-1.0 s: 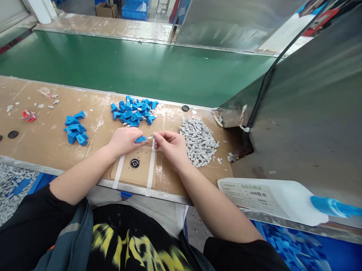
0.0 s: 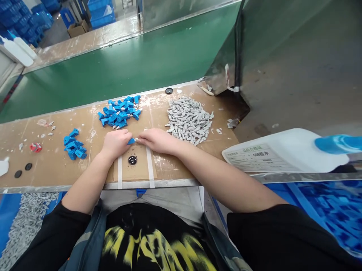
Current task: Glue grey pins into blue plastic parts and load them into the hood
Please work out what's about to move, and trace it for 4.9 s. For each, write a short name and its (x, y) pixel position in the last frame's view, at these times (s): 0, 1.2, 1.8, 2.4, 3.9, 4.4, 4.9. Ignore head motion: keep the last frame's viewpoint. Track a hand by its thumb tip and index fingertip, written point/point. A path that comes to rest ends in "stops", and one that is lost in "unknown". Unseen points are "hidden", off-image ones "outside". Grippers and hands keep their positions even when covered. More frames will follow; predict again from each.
handful of blue plastic parts: (71, 139) hidden (75, 140) (62, 128) (125, 129) (132, 128) (120, 116)
grey pin: hidden hidden (136, 143) (130, 162) (138, 131) (138, 131) hidden
left hand: (130, 140)/(126, 142) (111, 110)/(106, 106) (83, 134)/(77, 134) (55, 112)/(69, 119) (131, 124)/(130, 140) (131, 124)/(130, 142) (127, 112)/(117, 117)
right hand: (136, 141)/(143, 145) (164, 124)/(166, 125) (135, 145)/(136, 145) (132, 163)/(132, 164) (136, 132)/(138, 136) (137, 132)/(142, 141) (157, 115)/(157, 113)

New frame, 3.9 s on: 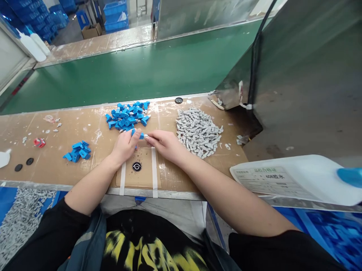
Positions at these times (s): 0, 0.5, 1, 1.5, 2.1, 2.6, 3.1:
handful of blue plastic parts: (136, 134) (138, 134) (129, 121) (123, 126) (114, 132) (123, 139) (126, 145)
grey pin: hidden hidden hidden hidden (152, 130) (141, 164) (138, 169)
left hand: (141, 129)/(137, 145) (140, 129)/(136, 147) (137, 117)/(126, 120) (133, 112)/(124, 105) (115, 119)/(110, 116) (125, 120)/(129, 126) (132, 119)/(137, 123)
right hand: (145, 138)/(145, 142) (145, 138)/(149, 147) (166, 122)/(166, 120) (178, 121)/(177, 118) (154, 129)/(150, 133) (143, 164)/(141, 164) (139, 170)/(139, 170)

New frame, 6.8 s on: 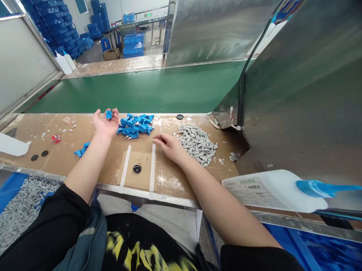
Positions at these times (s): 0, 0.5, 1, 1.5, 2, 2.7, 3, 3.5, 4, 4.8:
handful of blue plastic parts: (109, 115) (130, 132) (136, 134) (139, 133) (139, 144) (143, 148) (143, 148) (143, 146) (115, 124) hidden
grey pin: (153, 141) (143, 161) (141, 171) (149, 151) (151, 142) (148, 148) (148, 148) (147, 145) hidden hidden
left hand: (102, 109)/(107, 111) (139, 129)/(139, 128) (133, 126)/(136, 134) (144, 134)/(143, 130) (143, 134)/(147, 135) (144, 145)/(147, 141) (143, 146)/(147, 144) (144, 144)/(146, 142) (117, 124)/(117, 122) (103, 152)/(103, 147)
right hand: (154, 140)/(154, 142) (144, 164)/(141, 162) (144, 172)/(140, 173) (148, 148)/(150, 153) (152, 140)/(156, 147) (149, 150)/(149, 151) (148, 149)/(150, 152) (148, 148)/(148, 147) (174, 135)/(175, 135) (175, 136)/(176, 135)

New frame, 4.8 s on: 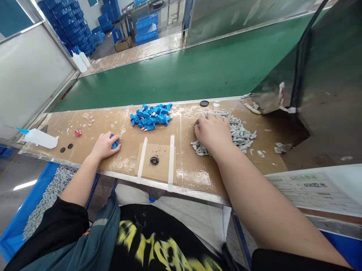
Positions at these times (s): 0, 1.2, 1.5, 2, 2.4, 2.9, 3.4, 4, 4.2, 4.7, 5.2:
blue plastic part: hidden (146, 116) (145, 119) (145, 135) (156, 133) (158, 135) (151, 144) (150, 144) (153, 139) (156, 128) hidden
grey pin: hidden (150, 154) (146, 154) (148, 147) (162, 130) (165, 134) (157, 143) (155, 144) (159, 139) (160, 128) hidden
blue plastic part: hidden (148, 124) (150, 129) (151, 136) (152, 142) (152, 141) (149, 130) (153, 129) (144, 121) (148, 122) (149, 126)
grey pin: hidden hidden hidden hidden hidden hidden hidden hidden hidden (204, 112) (196, 112)
blue plastic part: hidden (145, 129) (147, 133) hidden hidden hidden (146, 133) (151, 133) hidden hidden hidden
left hand: (120, 145)/(120, 140) (150, 117)/(151, 114) (151, 116)/(155, 124) (155, 120)/(155, 137) (162, 131)/(157, 146) (162, 124)/(154, 141) (143, 114)/(152, 128) (156, 120)/(157, 123) (150, 119)/(147, 115) (149, 116)/(152, 116) (152, 119)/(154, 125)
right hand: (197, 125)/(199, 125) (158, 159)/(157, 162) (158, 161)/(154, 164) (162, 150)/(160, 152) (171, 131)/(171, 131) (169, 138)/(170, 140) (160, 147)/(161, 150) (161, 147)/(161, 149) (165, 142)/(167, 144) (204, 113)/(207, 111) (197, 112)/(201, 114)

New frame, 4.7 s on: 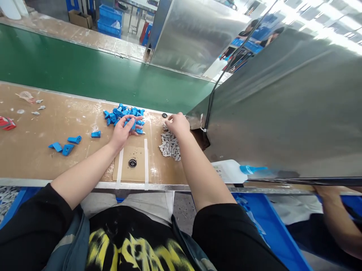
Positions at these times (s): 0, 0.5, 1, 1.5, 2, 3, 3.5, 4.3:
blue plastic part: (132, 124) (133, 129) (140, 131) (142, 138) (142, 143) (140, 146) (141, 146) hidden
grey pin: (166, 122) (165, 121) (140, 165) (135, 164) (152, 144) (143, 148) (143, 147) hidden
left hand: (136, 119)/(134, 119) (140, 122)/(136, 128) (143, 124)/(142, 126) (144, 132)/(139, 136) (145, 135)/(134, 143) (141, 139)/(134, 146) (142, 138)/(136, 146) (146, 140)/(146, 135)
right hand: (166, 122)/(167, 122) (166, 122)/(167, 124) (144, 168)/(139, 164) (141, 168)/(136, 169) (156, 142)/(155, 150) (144, 149)/(143, 153) (143, 148)/(142, 152) (163, 133)/(163, 134)

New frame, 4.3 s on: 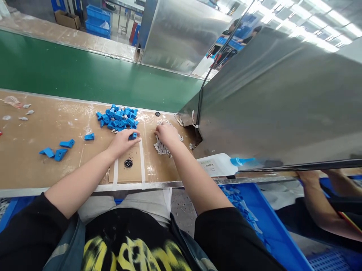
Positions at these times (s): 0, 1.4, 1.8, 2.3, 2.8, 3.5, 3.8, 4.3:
blue plastic part: (133, 136) (134, 141) (134, 143) (135, 144) (134, 145) (127, 141) (108, 127) hidden
grey pin: hidden (129, 165) (141, 152) (138, 145) (136, 146) (130, 142) hidden hidden
left hand: (141, 140)/(140, 135) (133, 136)/(136, 135) (133, 137)/(137, 136) (133, 137)/(138, 137) (132, 138)/(138, 139) (128, 141)/(130, 137) (109, 132)/(107, 125) (91, 139)/(85, 136)
right hand: (157, 132)/(158, 133) (133, 166)/(127, 167) (145, 153)/(141, 151) (140, 148)/(138, 145) (135, 147)/(137, 154) (134, 145)/(131, 144) (141, 142)/(137, 140) (156, 143)/(154, 142)

